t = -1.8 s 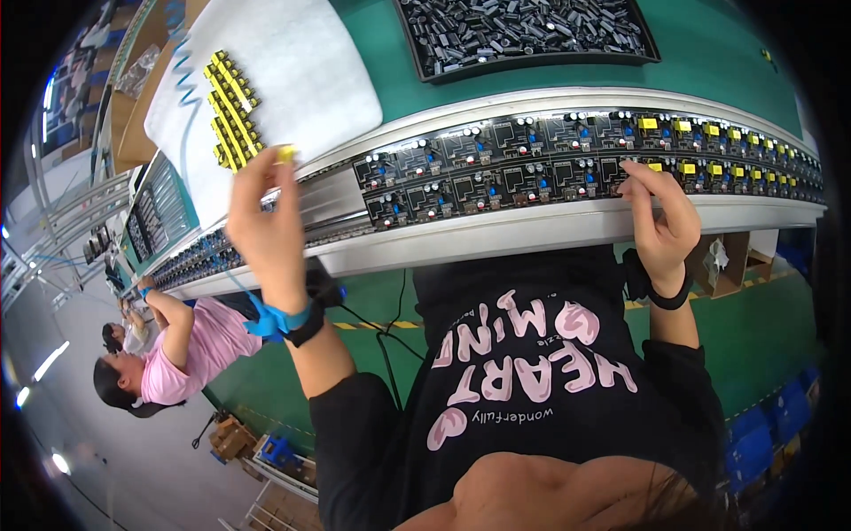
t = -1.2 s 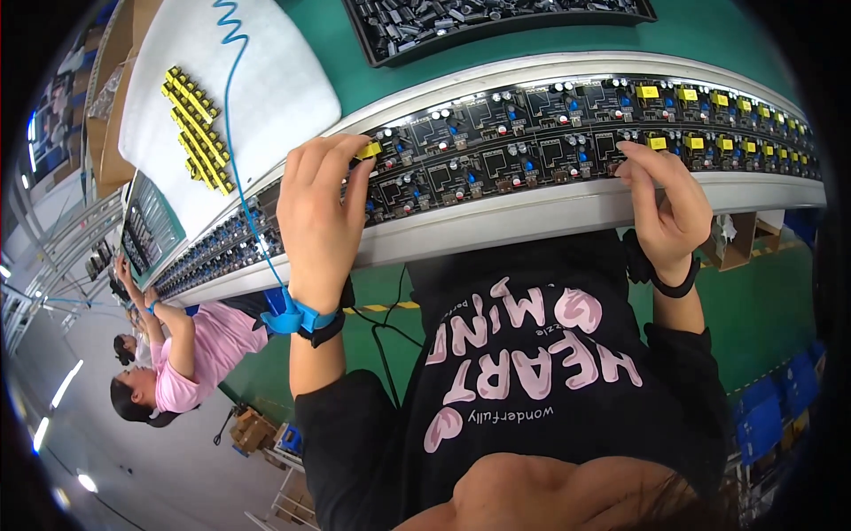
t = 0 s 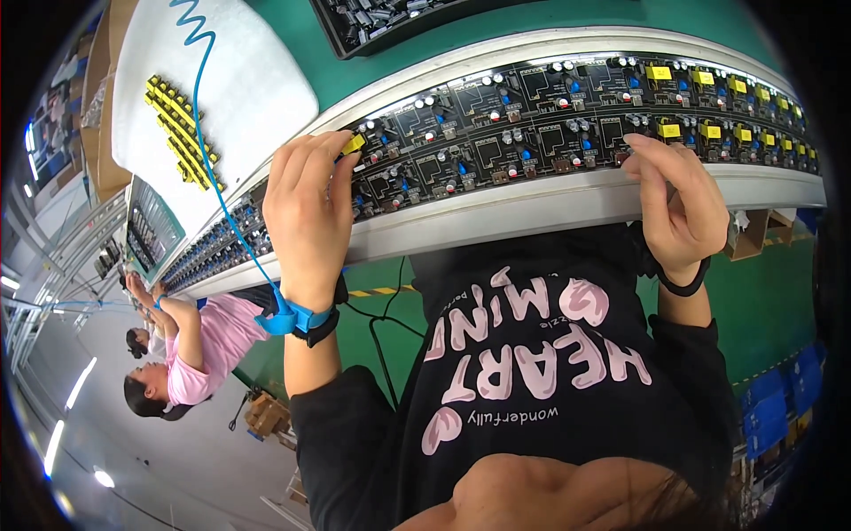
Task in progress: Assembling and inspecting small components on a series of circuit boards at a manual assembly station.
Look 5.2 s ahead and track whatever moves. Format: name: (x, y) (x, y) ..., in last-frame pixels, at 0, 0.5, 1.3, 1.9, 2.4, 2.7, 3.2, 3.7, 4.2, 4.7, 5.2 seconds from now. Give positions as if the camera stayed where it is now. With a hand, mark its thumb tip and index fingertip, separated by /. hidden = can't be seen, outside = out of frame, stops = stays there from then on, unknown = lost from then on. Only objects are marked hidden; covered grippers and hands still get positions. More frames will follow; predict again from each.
yellow transformer: (352, 143) (355, 144) (361, 150) (359, 164) (359, 167) (361, 171) (363, 164) (363, 151) stops
yellow transformer: hidden hidden hidden hidden hidden hidden hidden hidden (222, 200) (252, 194) (322, 179)
left hand: (347, 156)/(346, 134) (349, 158)/(348, 137) (348, 189)/(337, 161) (357, 216)/(350, 181) (359, 214)/(350, 183) (361, 218)/(353, 185) (373, 210)/(360, 176) (275, 206)/(258, 193) (229, 201)/(223, 202) (251, 206)/(239, 194) (327, 196)/(315, 173)
right hand: (649, 152)/(636, 132) (655, 160)/(644, 139) (674, 207)/(661, 188) (676, 270)/(678, 242) (675, 251)/(682, 224) (684, 249)/(683, 218) (695, 248)/(682, 215) (675, 218)/(671, 195) (667, 184)/(661, 161) (666, 185)/(657, 161) (672, 190)/(668, 165)

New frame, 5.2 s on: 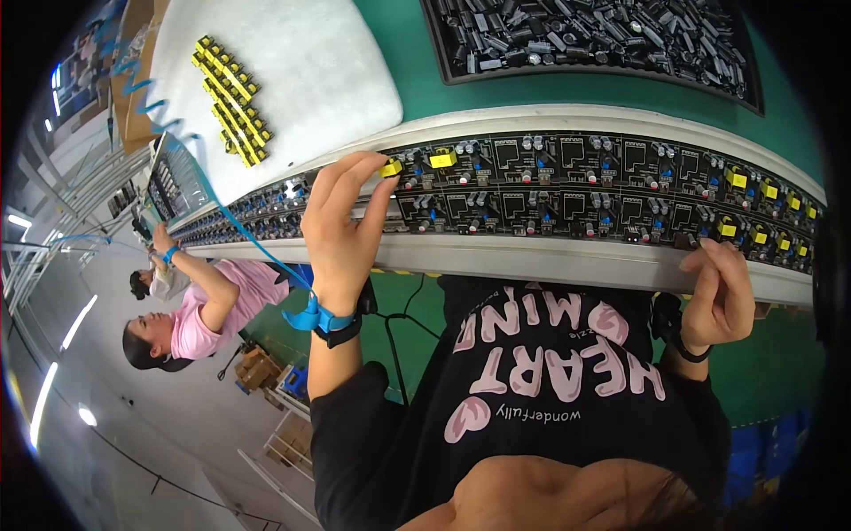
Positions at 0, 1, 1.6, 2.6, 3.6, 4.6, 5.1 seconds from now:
yellow transformer: (391, 169) (396, 163) (409, 156) stops
yellow transformer: hidden hidden (263, 143) (455, 188) (456, 188) (458, 185) (463, 183)
left hand: (386, 182)/(379, 157) (394, 174)/(388, 151) (268, 147)/(254, 146) (448, 198)/(454, 179) (448, 198)/(453, 182) (444, 193)/(453, 177) (449, 194)/(457, 174)
right hand: (707, 251)/(710, 231) (711, 254)/(714, 233) (707, 239)/(709, 218) (703, 224)/(704, 201) (710, 234)/(711, 209) (711, 229)/(715, 206) (710, 225)/(715, 204)

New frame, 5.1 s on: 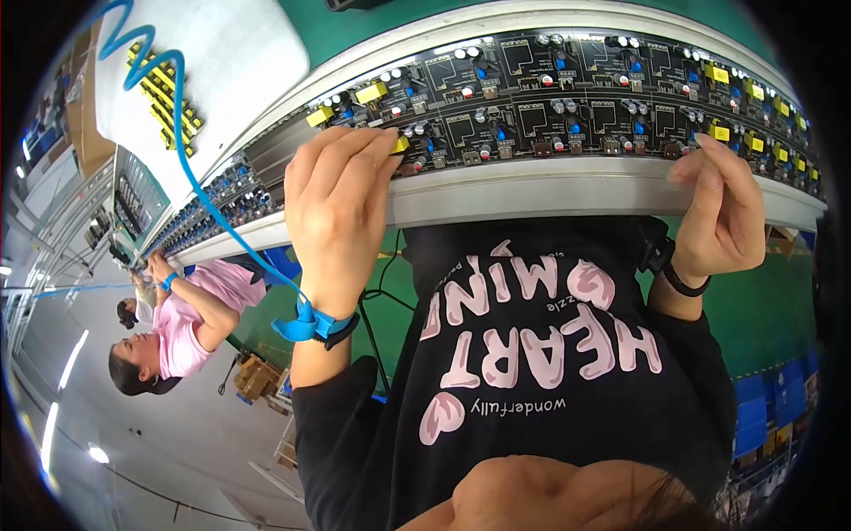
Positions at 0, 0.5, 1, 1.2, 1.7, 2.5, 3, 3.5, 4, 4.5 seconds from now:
yellow transformer: hidden hidden (187, 154) (226, 157) (348, 162) (354, 161) (365, 180) (365, 194) (366, 199) (371, 210)
left hand: (385, 161)/(387, 134) (192, 160)/(185, 159) (188, 161)/(185, 155) (231, 173)/(217, 157) (345, 175)/(341, 150) (355, 181)/(346, 153) (357, 193)/(349, 169) (361, 204)/(352, 179) (362, 207)/(356, 183) (374, 223)/(358, 195)
right hand: (705, 156)/(706, 126) (701, 150)/(699, 121) (697, 152)/(695, 123) (699, 152)/(696, 120) (704, 156)/(701, 123) (708, 161)/(704, 129) (724, 202)/(727, 173) (740, 237)/(742, 202) (742, 241)/(747, 206) (748, 267)/(756, 233)

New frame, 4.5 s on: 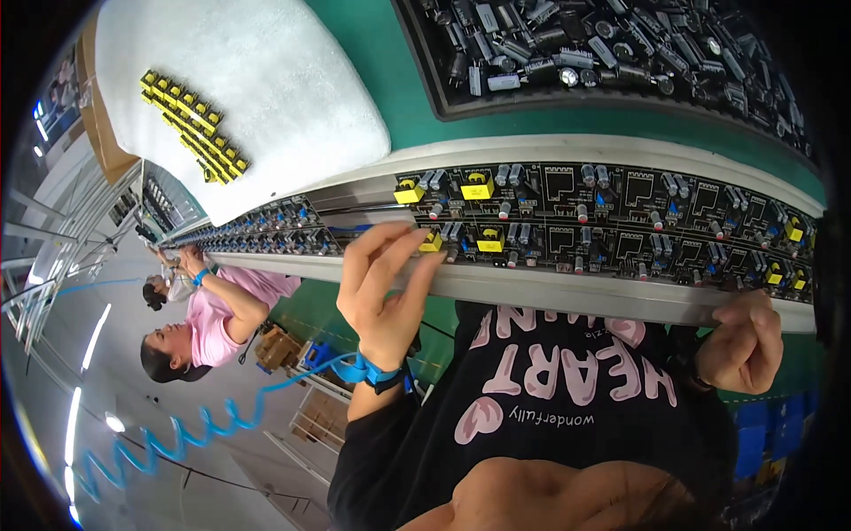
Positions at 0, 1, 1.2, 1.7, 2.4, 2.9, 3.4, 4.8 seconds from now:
yellow transformer: (431, 243) (426, 264) (429, 262) (431, 254) (433, 249) (432, 223) (428, 180) (503, 175)
left hand: (432, 252)/(420, 232) (425, 277)/(405, 262) (429, 273)/(411, 259) (429, 267)/(416, 251) (432, 261)/(420, 242) (429, 230)/(421, 212) (419, 185)/(411, 168) (511, 166)/(489, 126)
right hand: (752, 327)/(762, 310) (736, 378)/(749, 343) (739, 374)/(752, 341) (743, 359)/(750, 337) (744, 343)/(758, 323) (750, 289)/(756, 273) (725, 230)/(727, 218) (716, 195)/(720, 183)

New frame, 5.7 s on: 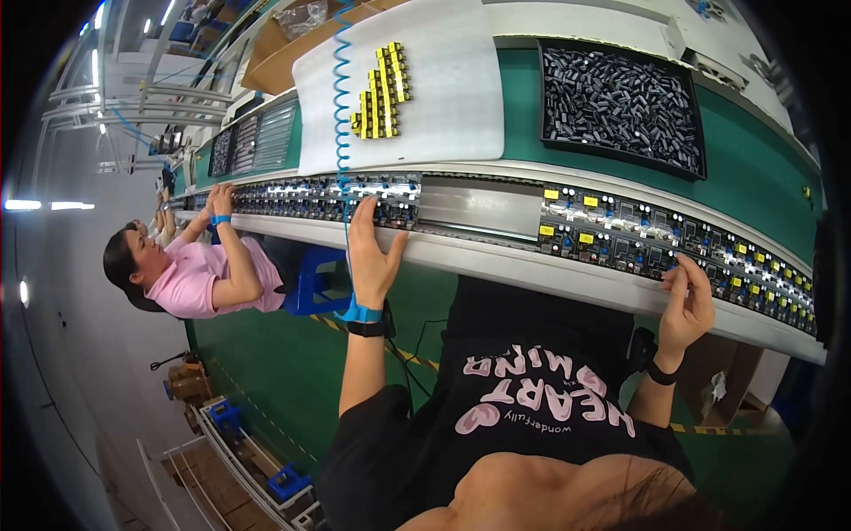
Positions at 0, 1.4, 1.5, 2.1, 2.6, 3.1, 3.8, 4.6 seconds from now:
yellow transformer: hidden hidden hidden (381, 126) (365, 130) (596, 278) (644, 221) (627, 209)
black circuit board panel: (378, 200) (490, 201) (490, 202) (482, 201) stops
left hand: (405, 230)/(375, 198) (509, 272)/(491, 219) (493, 252)/(479, 214) (388, 132)/(378, 125) (369, 134)/(365, 128) (579, 281)/(593, 255) (551, 276)/(565, 258) (543, 293)/(558, 283)
right hand: (681, 270)/(680, 253) (623, 459)/(480, 399) (617, 444)/(490, 387) (675, 269)/(674, 249) (672, 264)/(671, 249) (601, 294)/(605, 263) (644, 238)/(645, 214) (639, 226)/(630, 203)

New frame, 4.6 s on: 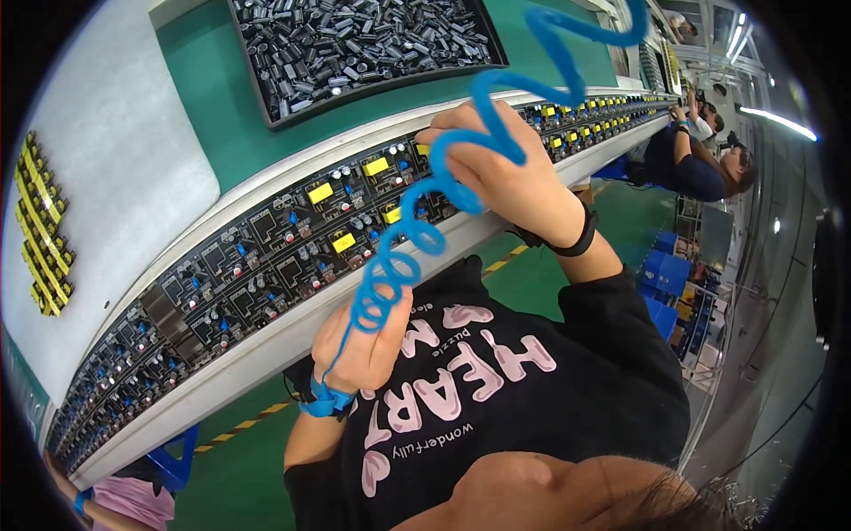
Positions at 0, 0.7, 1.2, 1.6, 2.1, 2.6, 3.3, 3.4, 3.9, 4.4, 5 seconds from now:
yellow transformer: hidden hidden hidden hidden hidden (60, 181) (325, 131) (380, 134) (449, 189) stops
left hand: (384, 301)/(399, 286) (388, 300)/(403, 284) (379, 290)/(393, 283) (267, 329)/(267, 322) (207, 328)/(200, 327) (211, 329)/(205, 331) (207, 339)/(200, 338) (207, 341)/(199, 339) (201, 347)/(190, 346) (196, 352)/(183, 351) (196, 354)/(180, 352)
right hand: (443, 158)/(426, 140) (437, 157)/(424, 136) (439, 154)/(429, 136) (423, 151)/(422, 142) (326, 170)/(301, 152) (80, 180)/(64, 183) (334, 146)/(302, 116) (394, 155)/(370, 123) (458, 200)/(457, 178) stops

